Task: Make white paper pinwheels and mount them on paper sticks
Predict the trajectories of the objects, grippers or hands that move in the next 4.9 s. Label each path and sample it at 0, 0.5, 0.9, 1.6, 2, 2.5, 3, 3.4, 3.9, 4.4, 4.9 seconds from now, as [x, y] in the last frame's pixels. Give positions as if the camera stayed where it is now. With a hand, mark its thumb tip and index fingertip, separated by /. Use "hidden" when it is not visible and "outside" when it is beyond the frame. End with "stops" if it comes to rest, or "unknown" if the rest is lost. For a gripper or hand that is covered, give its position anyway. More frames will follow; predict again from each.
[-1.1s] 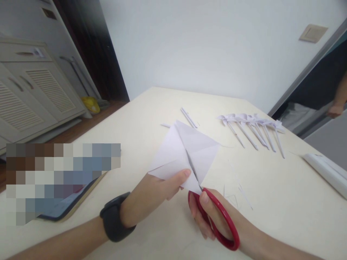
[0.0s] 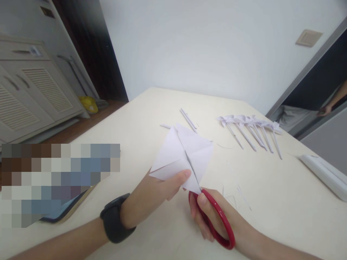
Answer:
white paper square with diagonal slits: [183, 155] [182, 153] [169, 142] [186, 173] [196, 155] [189, 158] [168, 137] [163, 134] [175, 139] stops
red-handled scissors: [204, 198] [203, 197] [198, 200] [226, 161] [228, 160] [221, 168] [209, 175] [207, 187] [206, 192] stops
left hand: [187, 171]/[163, 193] [185, 166]/[164, 188] [172, 154]/[153, 169] [183, 178]/[186, 176] [185, 165]/[174, 178] [195, 179]/[184, 198] [180, 154]/[164, 175] [178, 154]/[164, 174] [183, 164]/[167, 184] stops
right hand: [198, 194]/[191, 217] [196, 195]/[191, 216] [195, 200]/[193, 224] [210, 174]/[216, 178] [212, 169]/[224, 187] [205, 178]/[212, 197] [208, 174]/[206, 197] [227, 181]/[197, 213] [220, 189]/[187, 215] [219, 190]/[186, 214] [214, 186]/[189, 216]

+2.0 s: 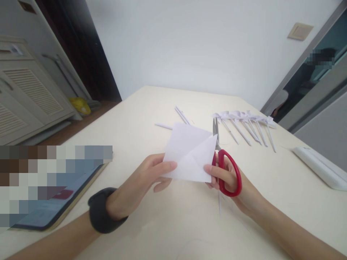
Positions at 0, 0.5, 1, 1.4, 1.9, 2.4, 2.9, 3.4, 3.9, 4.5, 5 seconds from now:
white paper square with diagonal slits: [189, 153] [182, 157] [160, 137] [154, 134] [167, 138] [168, 138] [167, 139] [168, 137] [168, 136] [169, 136] [165, 136]
red-handled scissors: [221, 157] [215, 166] [202, 172] [200, 186] [198, 190] [198, 190] stops
left hand: [178, 164]/[166, 178] [188, 178]/[178, 198] [173, 154]/[156, 176] [171, 153]/[156, 175] [176, 163]/[160, 184] [178, 163]/[161, 187] [178, 163]/[162, 186] [178, 162]/[163, 186] [178, 160]/[161, 185] [177, 159]/[165, 182] [175, 159]/[159, 181]
right hand: [205, 166]/[217, 184] [198, 176]/[206, 194] [201, 172]/[200, 195] [218, 179]/[190, 212] [211, 187]/[181, 215] [210, 188]/[179, 213] [205, 184]/[183, 215] [204, 184]/[182, 215] [203, 183]/[181, 215] [201, 182]/[181, 216] [199, 185]/[190, 217]

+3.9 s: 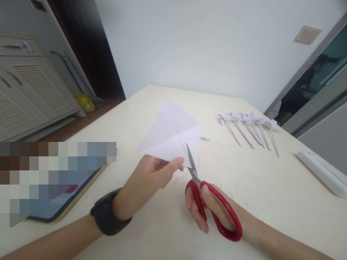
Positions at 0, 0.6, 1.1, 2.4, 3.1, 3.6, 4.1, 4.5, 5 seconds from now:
white paper square with diagonal slits: [173, 134] [174, 134] [170, 134] [178, 140] [179, 139] [175, 140] [183, 150] stops
left hand: [182, 159]/[165, 183] [181, 158]/[169, 180] [179, 158]/[163, 179] [184, 165]/[172, 182] [183, 160]/[169, 182] [177, 156]/[160, 177] [183, 167]/[164, 188] stops
right hand: [208, 182]/[184, 213] [206, 182]/[184, 214] [203, 185]/[193, 216] [201, 186]/[191, 215] [199, 188]/[188, 209] [202, 185]/[194, 211] [203, 185]/[187, 211] [202, 187]/[188, 212] [199, 187]/[191, 212]

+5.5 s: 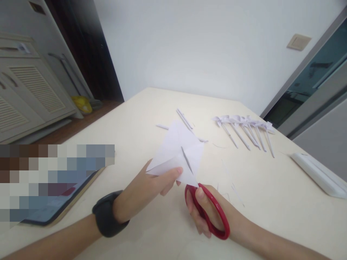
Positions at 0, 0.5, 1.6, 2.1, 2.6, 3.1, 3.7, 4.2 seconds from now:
white paper square with diagonal slits: [178, 152] [176, 146] [188, 160] [189, 165] [193, 170] [190, 184] [199, 201] [194, 216]
red-handled scissors: [199, 191] [198, 190] [218, 155] [216, 155] stops
left hand: [183, 167]/[163, 189] [178, 163]/[162, 183] [190, 176]/[189, 192] [191, 179]/[190, 191] [193, 180]/[200, 166] [193, 186]/[197, 179] [190, 190]/[199, 182] [189, 182]/[190, 189]
right hand: [195, 189]/[186, 214] [193, 190]/[187, 211] [218, 157]/[216, 153] [212, 155]/[206, 160] [206, 164]/[208, 167] [204, 168]/[205, 172] [204, 168]/[204, 171] [197, 182]/[195, 181]

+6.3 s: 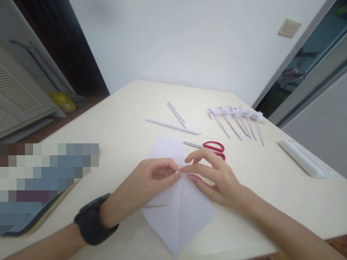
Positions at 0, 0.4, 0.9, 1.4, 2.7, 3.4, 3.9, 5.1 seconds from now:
white paper square with diagonal slits: [179, 207] [180, 212] [180, 213] [178, 217] [178, 214] [186, 214] [185, 215] [182, 219]
left hand: [182, 174]/[180, 182] [182, 180]/[182, 189] [183, 178]/[184, 182] [183, 180]/[185, 185] [184, 172]/[182, 181] [187, 182]/[184, 187] [188, 183]/[182, 191] [186, 181]/[181, 189]
right hand: [194, 175]/[182, 173] [188, 177]/[187, 178] [188, 178]/[188, 179] [192, 182]/[191, 185] [191, 179]/[188, 179] [190, 183]/[188, 183] [188, 185]/[189, 180] [191, 179]/[187, 178]

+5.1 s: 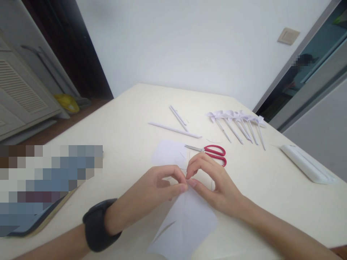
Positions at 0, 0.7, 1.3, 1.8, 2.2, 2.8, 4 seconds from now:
white paper square with diagonal slits: [184, 223] [179, 228] [175, 236] [175, 225] [176, 219] [172, 221] [157, 203]
left hand: [188, 185]/[183, 193] [189, 187]/[185, 191] [193, 198]/[186, 190] [190, 187]/[183, 189] [187, 183]/[186, 187] [189, 183]/[186, 189] [184, 175]/[183, 179]
right hand: [192, 183]/[189, 182] [191, 194]/[190, 187] [188, 202]/[188, 197] [189, 190]/[189, 190] [192, 184]/[193, 185] [190, 185]/[191, 186] [215, 157]/[212, 154]

